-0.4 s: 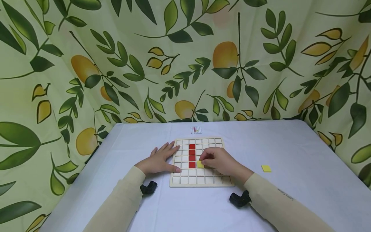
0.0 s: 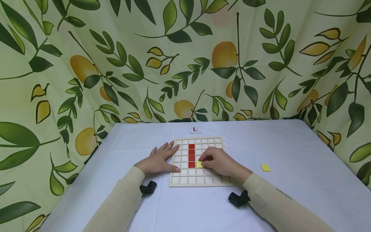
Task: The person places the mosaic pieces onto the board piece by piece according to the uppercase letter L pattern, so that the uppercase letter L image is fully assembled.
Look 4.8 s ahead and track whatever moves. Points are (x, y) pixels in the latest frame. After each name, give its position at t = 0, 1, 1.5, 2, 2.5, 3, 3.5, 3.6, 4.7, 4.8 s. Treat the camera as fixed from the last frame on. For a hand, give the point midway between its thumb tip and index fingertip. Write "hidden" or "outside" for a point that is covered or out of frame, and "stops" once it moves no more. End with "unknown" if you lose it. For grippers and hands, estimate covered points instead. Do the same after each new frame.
yellow square mosaic tile: (265, 168) (265, 168) (265, 168) (265, 168) (265, 168) (265, 168) (265, 168) (266, 167) (251, 164) (247, 165)
right hand: (202, 165) (206, 156) (225, 144) (247, 140) (265, 142) (261, 159) (264, 168) (265, 168) (252, 165) (248, 165)

